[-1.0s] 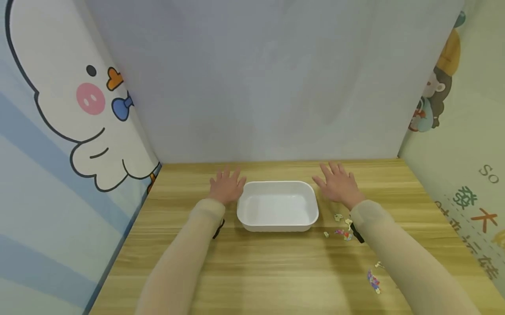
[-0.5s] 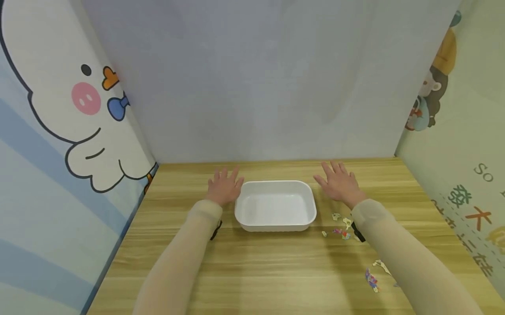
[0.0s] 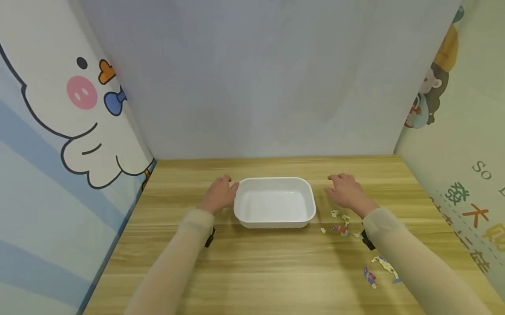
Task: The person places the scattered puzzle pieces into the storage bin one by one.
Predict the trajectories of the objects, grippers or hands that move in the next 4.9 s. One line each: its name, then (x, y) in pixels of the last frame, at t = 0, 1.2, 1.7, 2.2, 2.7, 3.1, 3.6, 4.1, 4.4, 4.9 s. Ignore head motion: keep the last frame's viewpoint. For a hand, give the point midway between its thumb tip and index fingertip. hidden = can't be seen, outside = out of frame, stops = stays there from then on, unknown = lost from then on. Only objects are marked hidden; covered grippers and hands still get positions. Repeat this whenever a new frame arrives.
tiny pale yellow puzzle piece: (323, 230) (323, 230) (323, 230) (323, 231) (323, 231) (323, 230) (324, 224) (315, 203) (301, 197) (278, 192)
left hand: (233, 181) (233, 202) stops
right hand: (319, 183) (317, 227) (316, 227) (315, 227) (315, 227) (316, 226) (317, 219) (309, 202) (296, 195) (275, 190)

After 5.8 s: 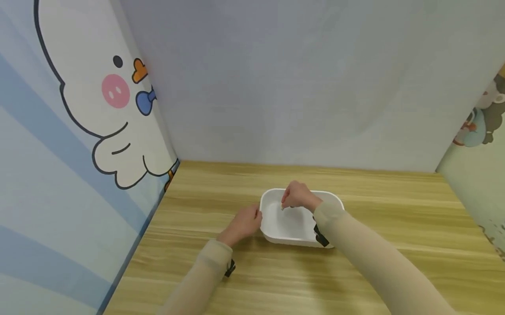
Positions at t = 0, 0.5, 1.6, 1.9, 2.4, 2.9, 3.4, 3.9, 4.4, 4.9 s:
rounded yellow puzzle piece: (369, 235) (369, 235) (369, 235) (369, 235) (369, 235) (369, 235) (370, 235) (369, 236) (362, 210) (333, 195)
right hand: (278, 203) (271, 204) (272, 204) (281, 196) (349, 200) (363, 230) (362, 230) (365, 230) (356, 206) (329, 191)

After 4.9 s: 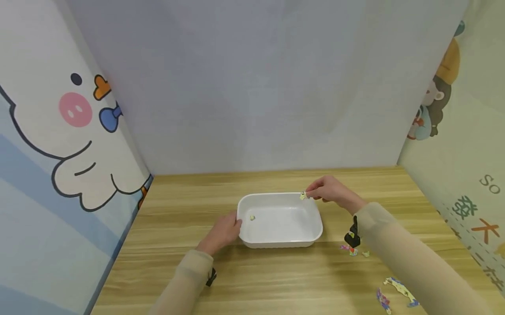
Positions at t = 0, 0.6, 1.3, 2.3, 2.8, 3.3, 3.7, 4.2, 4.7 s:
rounded yellow puzzle piece: (304, 195) (281, 204) (265, 214) stops
right hand: (300, 192) (278, 200) (264, 208) (263, 213) (263, 213) (264, 214) (263, 211) (295, 184) (334, 202)

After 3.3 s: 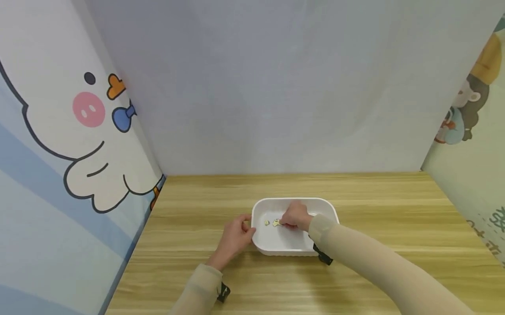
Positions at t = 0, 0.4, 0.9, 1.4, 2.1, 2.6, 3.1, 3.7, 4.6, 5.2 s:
small pink and purple puzzle piece: (369, 259) (369, 259) (369, 259) (369, 259) (369, 259) (369, 259) (367, 259) (368, 260) (368, 248) (346, 219)
right hand: (278, 220) (278, 216) (313, 190) (357, 210) (372, 240) (367, 245) (360, 253) (360, 254) (361, 243) (340, 217)

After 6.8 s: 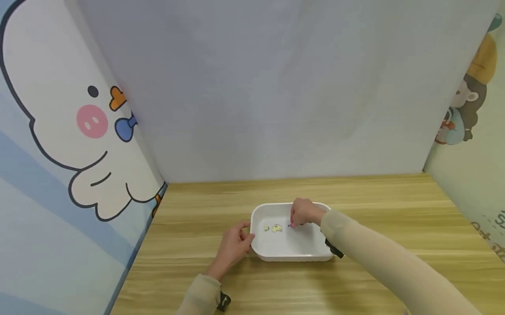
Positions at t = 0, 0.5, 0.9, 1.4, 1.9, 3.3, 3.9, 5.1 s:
red and green puzzle piece: (380, 270) (380, 270) (380, 270) (380, 270) (380, 270) (379, 266) (376, 265) (336, 220)
right hand: (287, 220) (285, 221) (288, 222) (307, 206) (365, 243) (371, 263) (368, 257) (331, 214)

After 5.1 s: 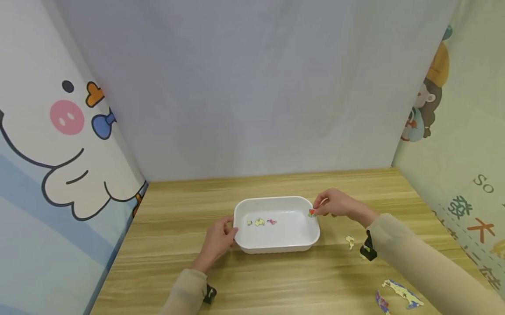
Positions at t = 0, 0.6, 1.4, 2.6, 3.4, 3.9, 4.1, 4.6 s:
red and green puzzle piece: (312, 213) (294, 210) (290, 214) (282, 221) stops
right hand: (308, 207) (290, 205) (285, 210) (282, 217) (281, 218) (299, 200) (329, 204) (356, 246)

